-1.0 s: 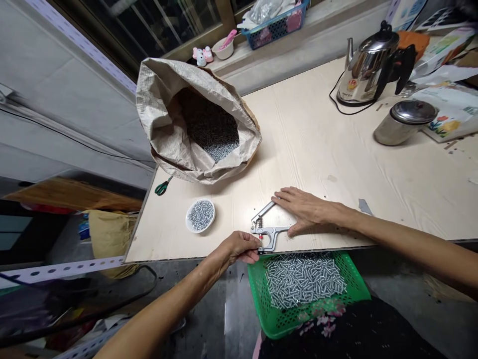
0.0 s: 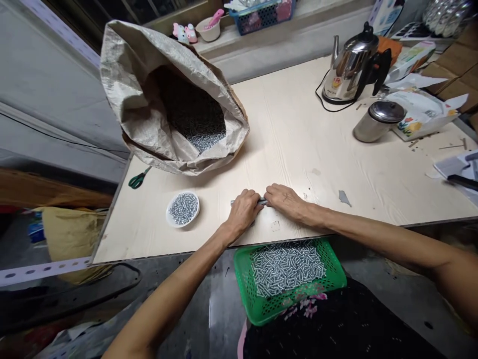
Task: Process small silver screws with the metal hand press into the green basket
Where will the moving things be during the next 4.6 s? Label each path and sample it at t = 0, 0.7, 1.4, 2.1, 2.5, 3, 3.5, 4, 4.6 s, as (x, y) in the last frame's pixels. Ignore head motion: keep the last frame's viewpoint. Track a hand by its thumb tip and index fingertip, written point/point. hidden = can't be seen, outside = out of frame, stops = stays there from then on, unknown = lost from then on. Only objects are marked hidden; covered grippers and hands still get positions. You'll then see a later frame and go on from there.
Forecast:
metal hand press: (261, 201) (246, 206) (260, 178) (250, 204) (249, 205) (240, 210) stops
small silver screw: hidden hidden hidden hidden hidden (201, 210) (187, 223) (176, 224) (171, 224)
left hand: (262, 205)/(259, 204) (233, 209)/(232, 213) (254, 225)/(260, 220) (192, 212)/(193, 212) (184, 209)/(188, 207) (201, 208)/(200, 209) (199, 223)/(196, 227) (178, 225)/(183, 220) (169, 223)/(176, 223)
right hand: (266, 201)/(268, 204) (260, 199)/(258, 201) (276, 176)/(273, 178) (263, 198)/(262, 200) (263, 198)/(261, 200) (229, 197)/(223, 192) (189, 217)/(194, 221) (177, 217)/(180, 222) (170, 209)/(174, 216)

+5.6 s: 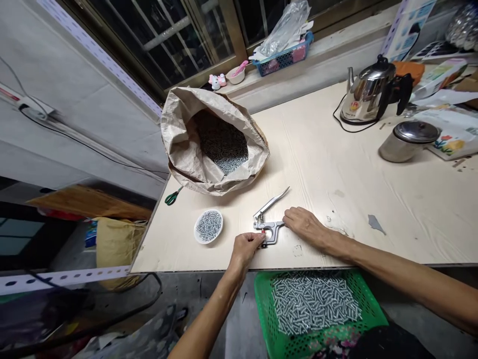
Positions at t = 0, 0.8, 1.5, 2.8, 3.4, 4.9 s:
left hand: (268, 233)/(263, 243) (270, 236)/(262, 244) (272, 243)/(263, 250) (280, 222)/(277, 210) (249, 232)/(251, 236) (210, 228)/(214, 230)
right hand: (288, 219)/(288, 226) (288, 220)/(289, 228) (294, 237)/(278, 207) (287, 225)/(282, 216) (285, 221)/(286, 224) (288, 216)/(288, 218)

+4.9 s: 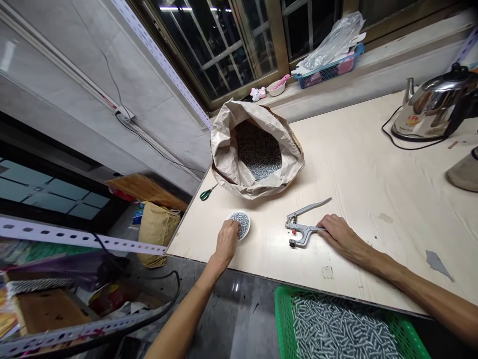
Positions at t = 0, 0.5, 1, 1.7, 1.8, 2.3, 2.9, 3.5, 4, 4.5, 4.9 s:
metal hand press: (305, 229) (304, 228) (302, 233) (301, 235) (302, 238) (305, 250) (306, 254) (314, 248) (301, 245) (297, 243) (292, 244)
small silver screw: hidden hidden (265, 231) (293, 244) (293, 248) (297, 265) (298, 268) hidden hidden hidden hidden
left hand: (238, 226)/(240, 228) (235, 227)/(239, 226) (265, 231)/(264, 232) (295, 243)/(290, 249) (296, 245)/(289, 253) (306, 265)/(294, 273) (306, 267)/(294, 276) (319, 249)/(320, 231) (299, 238)/(297, 226) unknown
right hand: (319, 229)/(318, 231) (319, 229)/(318, 232) (319, 231)/(317, 234) (319, 233)/(318, 237) (318, 233)/(318, 238) (315, 252)/(310, 229) (323, 256)/(311, 229) (324, 251)/(319, 235) (320, 252)/(313, 227) (311, 242)/(313, 245) (305, 243)/(310, 248)

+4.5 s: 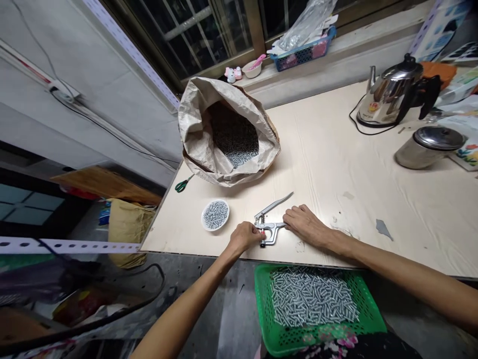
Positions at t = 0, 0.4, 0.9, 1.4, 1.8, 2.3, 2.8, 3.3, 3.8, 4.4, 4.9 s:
small silver screw: hidden hidden hidden hidden hidden (243, 228) (261, 234) (262, 241) (262, 244) hidden hidden
right hand: (285, 223)/(287, 226) (280, 225)/(284, 229) (282, 224)/(286, 228) (282, 224)/(286, 228) (282, 223)/(286, 227) (285, 219)/(287, 226) (286, 219)/(287, 227) (283, 224)/(287, 227) (287, 233)/(276, 206) (289, 232)/(283, 215) (285, 226)/(279, 212)

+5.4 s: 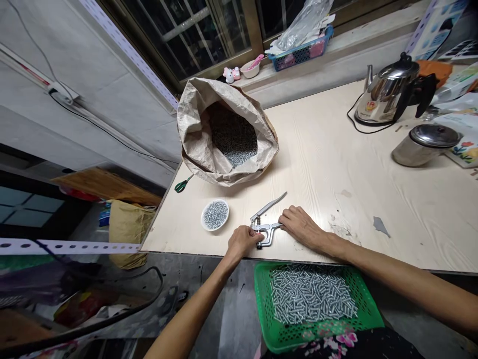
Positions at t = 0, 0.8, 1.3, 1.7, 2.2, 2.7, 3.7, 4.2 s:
small silver screw: hidden hidden hidden (215, 217) (236, 225) (259, 235) (261, 240) (263, 245)
left hand: (262, 236)/(255, 244) (211, 214)/(213, 217) (209, 221)/(210, 220) (217, 216)/(218, 219) (246, 234)/(248, 236) (259, 232)/(257, 236) (266, 238)/(261, 244) (266, 243)/(259, 253)

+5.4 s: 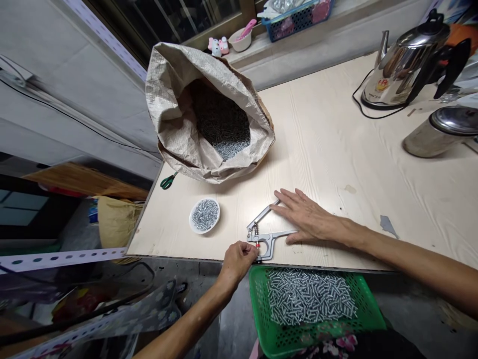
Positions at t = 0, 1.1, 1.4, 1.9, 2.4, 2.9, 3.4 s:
metal hand press: (267, 237) (280, 223) (266, 234) (264, 227) (269, 223) stops
left hand: (259, 249)/(256, 258) (283, 226)/(279, 225) (252, 224)/(250, 223) (248, 239)/(246, 244) (203, 226)/(205, 229) (201, 221)/(201, 221) (212, 220)/(214, 221)
right hand: (286, 241)/(273, 211) (284, 222)/(287, 223) (286, 235)/(277, 219) (280, 221)/(280, 224) stops

